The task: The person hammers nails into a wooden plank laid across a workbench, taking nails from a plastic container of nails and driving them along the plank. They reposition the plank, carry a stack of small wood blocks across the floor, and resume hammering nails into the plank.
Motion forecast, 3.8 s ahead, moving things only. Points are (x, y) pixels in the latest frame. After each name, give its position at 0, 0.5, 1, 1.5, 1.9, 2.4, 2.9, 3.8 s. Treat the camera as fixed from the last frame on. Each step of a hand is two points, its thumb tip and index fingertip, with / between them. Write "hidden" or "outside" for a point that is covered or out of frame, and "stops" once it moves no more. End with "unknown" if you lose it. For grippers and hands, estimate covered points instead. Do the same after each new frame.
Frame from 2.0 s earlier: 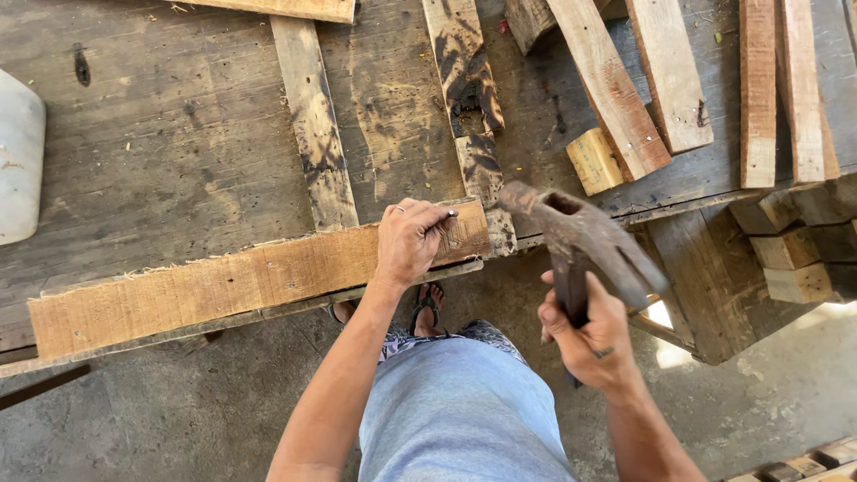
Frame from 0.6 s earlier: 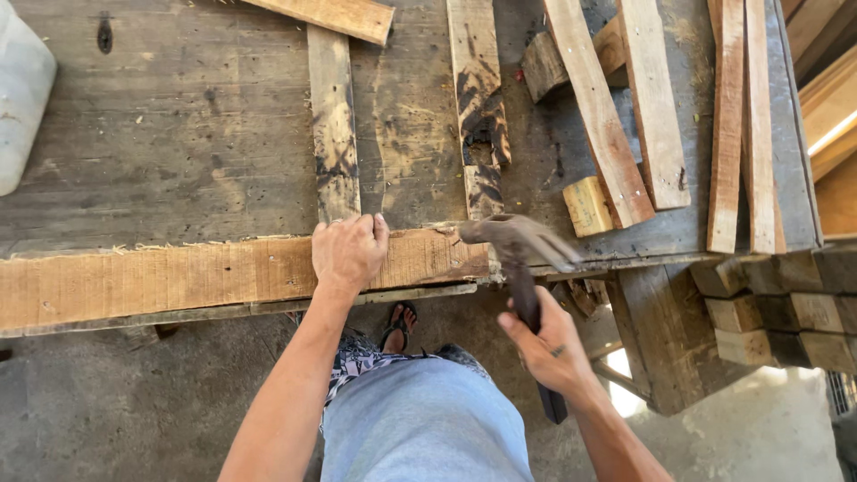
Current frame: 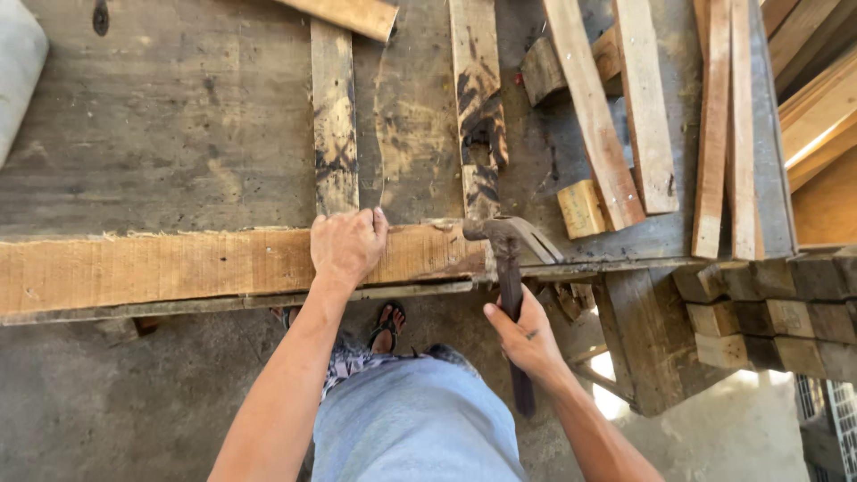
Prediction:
claw hammer with dark handle: (510, 284) (763, 371) (608, 276) (508, 293) (648, 339) (503, 280) (680, 321) (482, 276)
right hand: (493, 311)/(504, 312) (814, 451)/(801, 429) (552, 318)/(568, 319) (484, 313)/(496, 318) (723, 379)/(725, 372) (486, 307)/(497, 310) (678, 386)/(683, 378) (467, 300)/(479, 307)

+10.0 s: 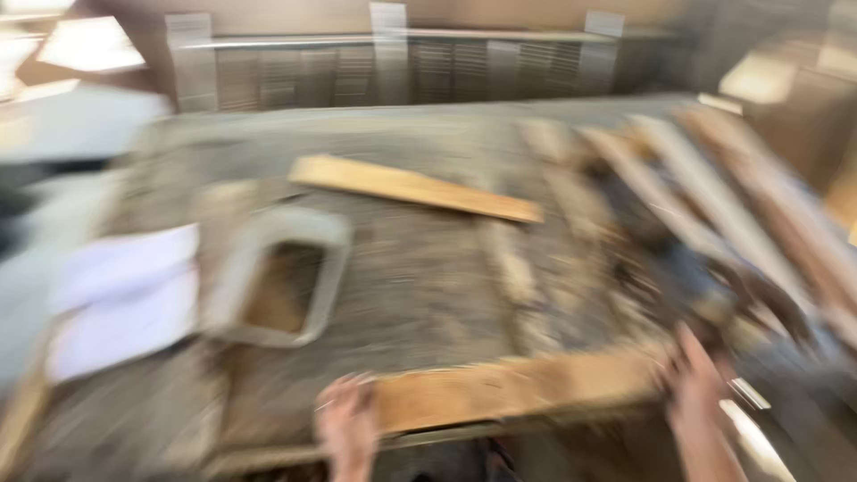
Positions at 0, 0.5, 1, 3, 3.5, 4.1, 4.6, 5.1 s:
claw hammer with dark handle: (730, 328) (573, 341) (443, 352) hidden hidden (423, 343) (407, 385) (401, 379)
wide rough-sawn wooden plank: (509, 387) (488, 381) (467, 374) hidden hidden (420, 378) (493, 379) (501, 375)
left hand: (354, 381)/(348, 369) (350, 370)/(352, 363) (356, 374)/(348, 364) (341, 357)/(341, 345) (345, 357)/(342, 347) (364, 375)/(352, 369) (357, 383)/(350, 377) (359, 382)/(351, 379)

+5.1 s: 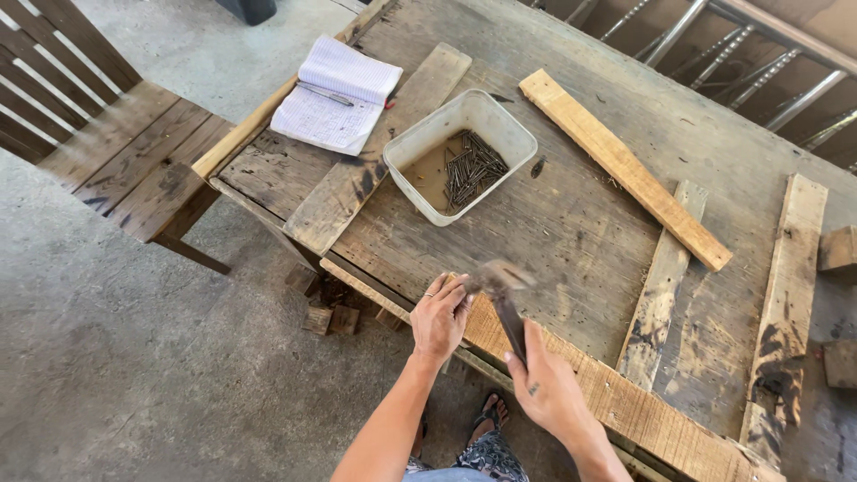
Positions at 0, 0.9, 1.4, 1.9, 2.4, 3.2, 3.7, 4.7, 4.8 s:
claw hammer with dark handle: (510, 321) (544, 344) (520, 328) (554, 339) (513, 339) (732, 411) (523, 367) (560, 368) (680, 356)
wide rough-sawn wooden plank: (603, 392) (600, 386) (597, 391) (603, 396) (594, 390) (583, 380) (590, 385) (593, 385) (585, 378)
left hand: (469, 296)/(465, 289) (459, 267)/(470, 264) (459, 268)/(469, 269) (457, 267)/(467, 269) (457, 265)/(460, 264) stops
right hand: (515, 350)/(532, 321) (531, 370)/(544, 344) (524, 350)/(539, 328) (535, 371)/(549, 333) (510, 357)/(525, 354) outside/(843, 472) (510, 389)/(519, 389) (540, 395)/(547, 402) (615, 399)/(616, 402)

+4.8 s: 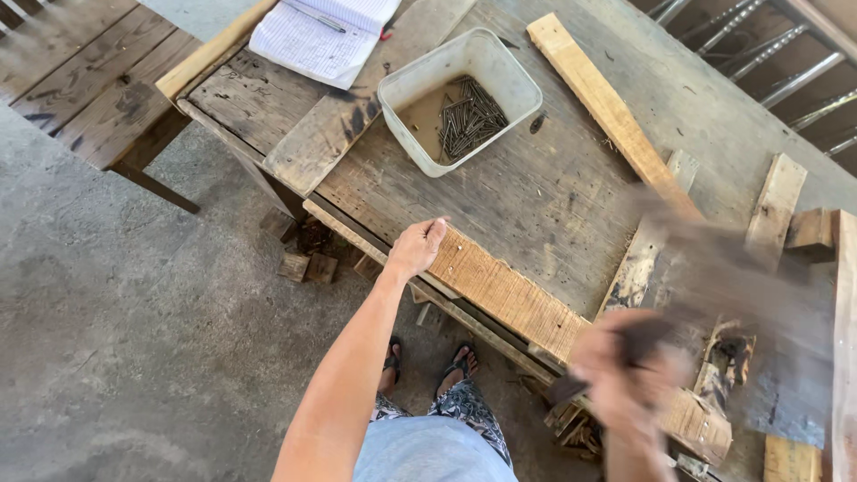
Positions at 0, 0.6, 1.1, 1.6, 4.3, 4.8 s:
claw hammer with dark handle: (663, 315) (496, 317) (672, 406) (493, 320) (675, 408) (675, 408)
wide rough-sawn wooden plank: (562, 332) (573, 341) (558, 332) (572, 341) outside outside
right hand: (596, 351)/(595, 354) (481, 340)/(488, 340) (632, 354)/(627, 351) (471, 340)/(478, 344) (805, 473)/outside outside

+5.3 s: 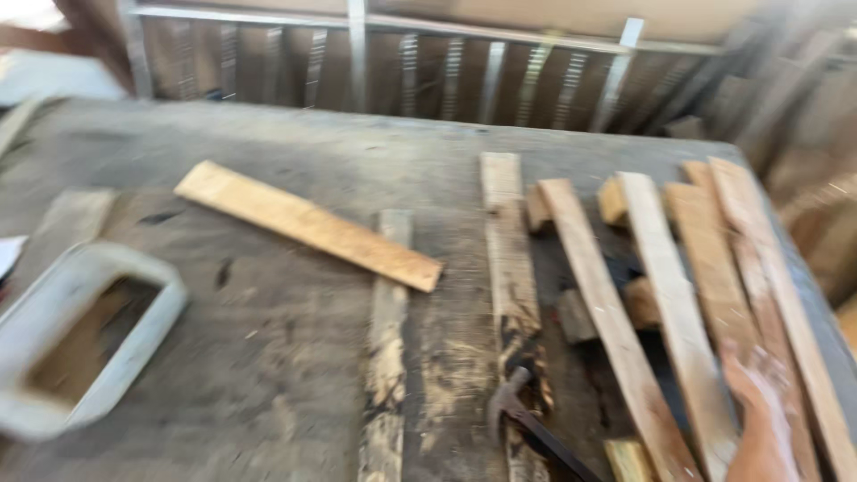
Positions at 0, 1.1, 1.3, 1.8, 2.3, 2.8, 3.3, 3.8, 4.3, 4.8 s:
left hand: (315, 481)/(306, 476) outside outside outside outside outside outside outside outside outside

